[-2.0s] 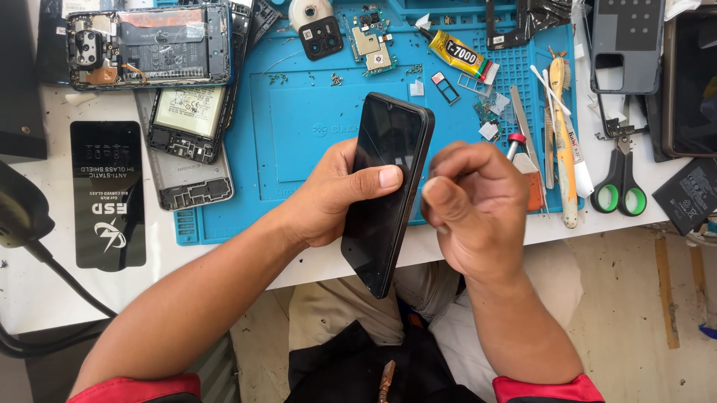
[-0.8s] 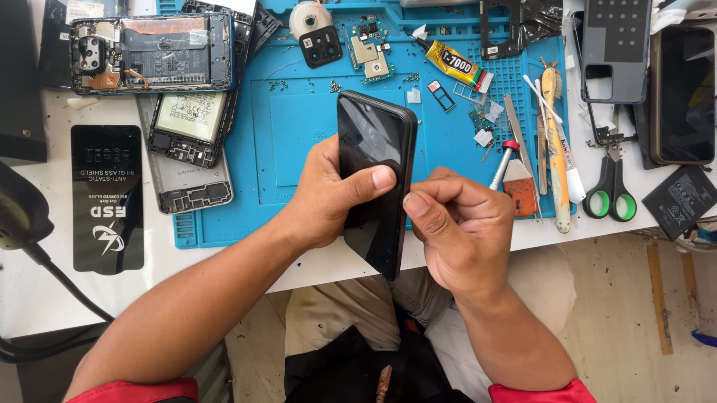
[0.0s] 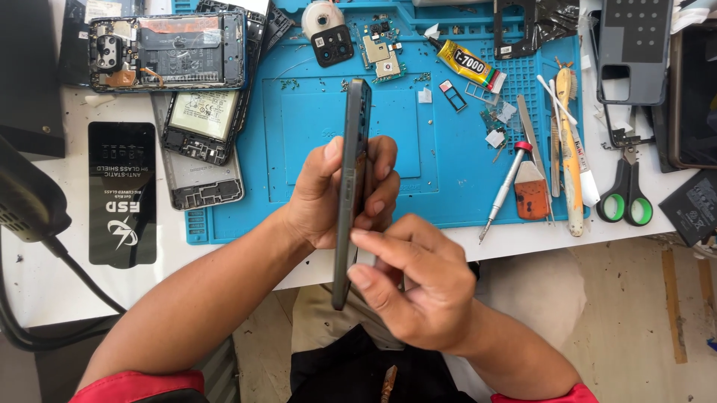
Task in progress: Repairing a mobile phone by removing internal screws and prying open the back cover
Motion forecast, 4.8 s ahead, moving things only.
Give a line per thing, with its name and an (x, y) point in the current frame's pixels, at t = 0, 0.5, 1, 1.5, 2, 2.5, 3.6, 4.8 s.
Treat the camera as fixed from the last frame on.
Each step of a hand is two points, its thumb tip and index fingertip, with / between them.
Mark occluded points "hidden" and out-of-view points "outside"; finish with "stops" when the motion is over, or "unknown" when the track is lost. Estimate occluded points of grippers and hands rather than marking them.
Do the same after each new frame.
black smartphone with exposed back: (352, 193) (342, 186) (345, 186) (406, 238) (402, 246) (436, 100) (374, 96) (348, 115)
left hand: (341, 146)/(378, 178) (325, 134)/(387, 174) (332, 130)/(389, 173) (422, 212)/(439, 210) (429, 227)/(441, 210) (325, 93)/(374, 76) (313, 95)/(335, 91) (360, 113)/(355, 120)
right hand: (357, 269)/(359, 234) (332, 279)/(334, 228) (338, 280)/(339, 228) (513, 174)/(479, 196) (462, 190)/(509, 214) (521, 137)/(527, 169) (416, 198)/(421, 203) (348, 211)/(356, 211)

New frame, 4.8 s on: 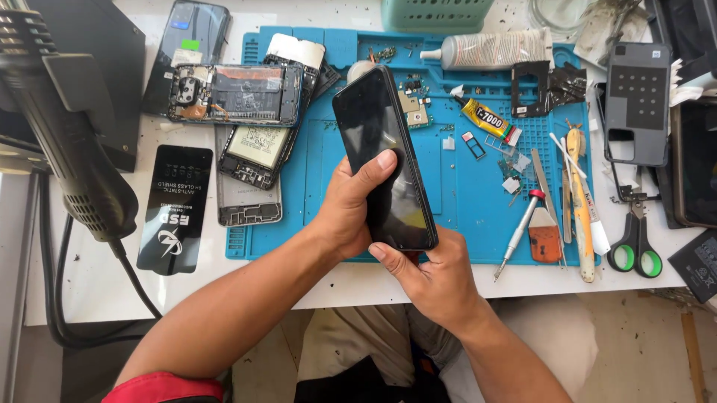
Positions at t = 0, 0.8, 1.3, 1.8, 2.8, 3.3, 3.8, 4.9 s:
black smartphone with exposed back: (385, 158) (380, 159) (382, 163) (383, 168) (388, 172) (385, 170) stops
left hand: (396, 157)/(390, 162) (406, 152)/(391, 159) (401, 160)/(391, 161) (412, 170)/(396, 169) (416, 185)/(405, 166) (418, 185)/(405, 166) (407, 183)/(396, 164) (405, 176)/(404, 156)
right hand: (378, 241)/(386, 241) (409, 249)/(418, 237) (430, 258)/(418, 242) (427, 256)/(419, 251) (434, 244)/(432, 218) (436, 240)/(439, 219) (433, 240)/(429, 218) (428, 244)/(428, 219)

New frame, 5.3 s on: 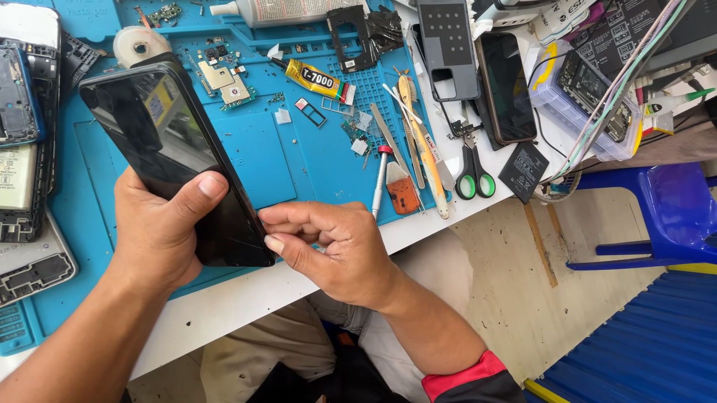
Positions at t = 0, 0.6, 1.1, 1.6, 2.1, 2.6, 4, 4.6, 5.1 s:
black smartphone with exposed back: (180, 167) (184, 167) (193, 174) (191, 173) (189, 174) (191, 175) (217, 184) (242, 205) (248, 218)
left hand: (217, 177)/(211, 153) (222, 179)/(207, 168) (227, 183)/(209, 177) (224, 182)/(208, 175) (227, 181)/(215, 169) (228, 181)/(215, 174) (245, 198)/(227, 188) (269, 228)/(265, 205) (280, 247)/(276, 217)
right hand: (272, 243)/(267, 214) (272, 242)/(267, 215) (269, 246)/(269, 197) (267, 245)/(264, 190) (266, 239)/(264, 198) (266, 238)/(255, 208) (276, 238)/(269, 195) (284, 224)/(285, 173) (293, 223)/(314, 142)

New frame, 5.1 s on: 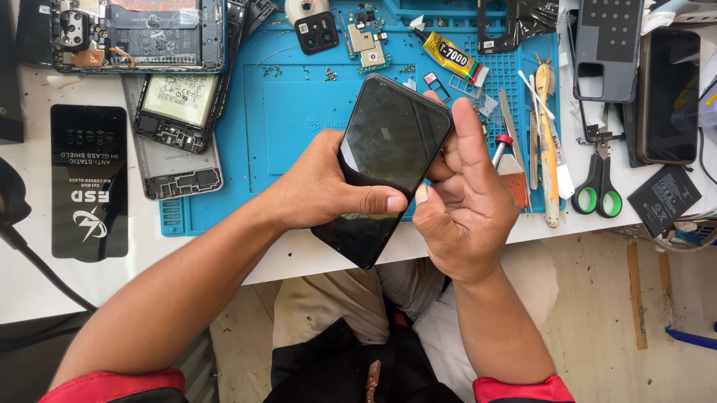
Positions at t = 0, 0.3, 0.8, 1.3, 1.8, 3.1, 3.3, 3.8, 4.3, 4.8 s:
black smartphone with exposed back: (380, 170) (382, 174) (383, 179) (385, 181) (385, 183) (383, 192) (382, 194) (382, 202) (378, 209) (371, 209)
left hand: (403, 203)/(399, 176) (402, 208)/(401, 180) (406, 213)/(379, 198) (405, 219)/(389, 202) (403, 221)/(388, 201) (396, 228)/(383, 207) (395, 230)/(380, 210) (387, 243)/(366, 212) (387, 248)/(366, 219) (384, 251)/(378, 220)
right hand: (422, 184)/(465, 108) (432, 177)/(466, 113) (448, 171)/(454, 112) (459, 165)/(457, 119) (465, 160)/(461, 124) (476, 166)/(449, 133) (473, 168)/(451, 138) (477, 183)/(452, 157) (473, 193)/(452, 169) (466, 201)/(453, 154)

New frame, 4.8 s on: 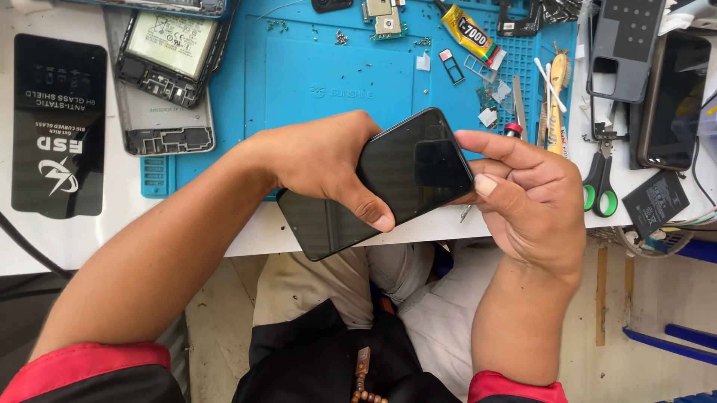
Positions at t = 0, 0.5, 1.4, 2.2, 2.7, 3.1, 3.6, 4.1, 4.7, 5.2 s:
black smartphone with exposed back: (376, 184) (374, 187) (374, 188) (378, 194) (377, 196) (446, 108) (364, 63) (328, 63) (331, 58) (338, 55)
left hand: (387, 228)/(381, 196) (383, 232)/(379, 201) (381, 233)/(378, 203) (379, 240)/(375, 206) (383, 238)/(376, 211) (295, 1)/(411, 81) (360, 52)/(382, 57) (332, 35)/(345, 50) (345, 41)/(336, 52) (349, 44)/(338, 45)
right hand: (477, 182)/(467, 133) (477, 189)/(461, 135) (476, 189)/(468, 144) (482, 187)/(453, 136) (462, 190)/(438, 142) (543, 149)/(531, 111) (394, 165)/(430, 115) (366, 180)/(385, 121) (394, 165)/(417, 105) (415, 161)/(422, 111)

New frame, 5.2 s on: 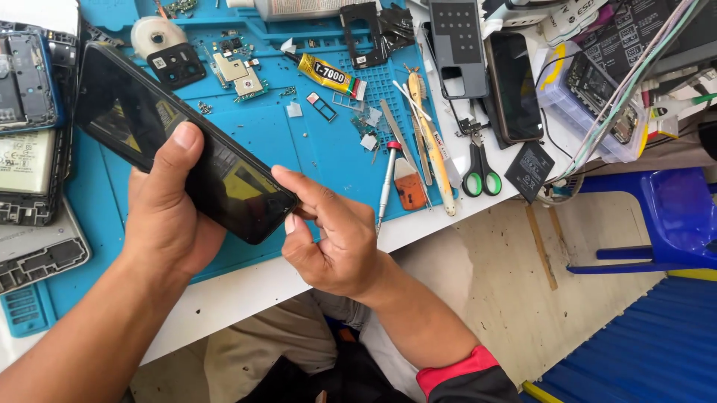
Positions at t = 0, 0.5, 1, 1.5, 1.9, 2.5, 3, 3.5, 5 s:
black smartphone with exposed back: (183, 143) (180, 140) (186, 145) (182, 153) (179, 156) (191, 161) (196, 166) (205, 170) (231, 186)
left hand: (191, 130)/(188, 127) (188, 127)/(190, 129) (197, 130)/(191, 126) (183, 134)/(201, 115) (192, 147)/(205, 121) (219, 161)/(215, 148) (221, 166)/(209, 164) (230, 169)/(225, 161) (267, 198)/(252, 178)
right hand: (295, 217)/(284, 172) (297, 213)/(286, 176) (301, 208)/(285, 174) (289, 225)/(280, 195) (288, 234)/(282, 205) (291, 242)/(284, 187) (291, 249)/(277, 191) (291, 246)/(275, 197) (292, 236)/(290, 186)

